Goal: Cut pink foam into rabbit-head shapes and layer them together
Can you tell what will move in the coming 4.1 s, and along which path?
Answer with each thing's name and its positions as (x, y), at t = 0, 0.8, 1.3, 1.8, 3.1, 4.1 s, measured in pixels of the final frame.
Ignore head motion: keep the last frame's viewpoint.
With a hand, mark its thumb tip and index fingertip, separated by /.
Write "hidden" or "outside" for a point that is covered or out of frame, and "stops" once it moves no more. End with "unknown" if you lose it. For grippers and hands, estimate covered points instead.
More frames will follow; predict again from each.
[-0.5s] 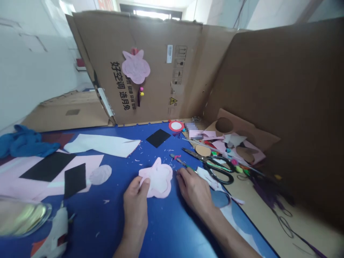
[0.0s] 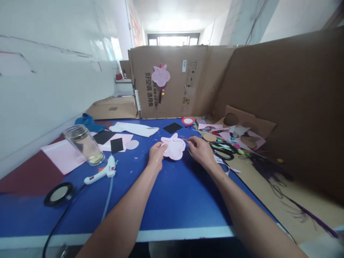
pink foam rabbit-head outline ring: (174, 147) (173, 151) (176, 146) (193, 135) (180, 143) (162, 147)
solid pink foam rabbit-head shape: (174, 149) (172, 154) (168, 158) (169, 174) stops
small white rabbit-head cutout: (175, 148) (173, 153) (175, 151) (180, 152) (180, 152) (182, 167)
left hand: (169, 144)/(168, 144) (168, 150)/(167, 144) (164, 144)/(161, 150) (167, 148)/(165, 146) (168, 141)/(166, 143) (159, 140)/(157, 138)
right hand: (189, 143)/(187, 142) (181, 149)/(182, 149) (185, 144)/(189, 145) (201, 132)/(202, 132) (187, 139)/(188, 139) (184, 160)/(184, 160)

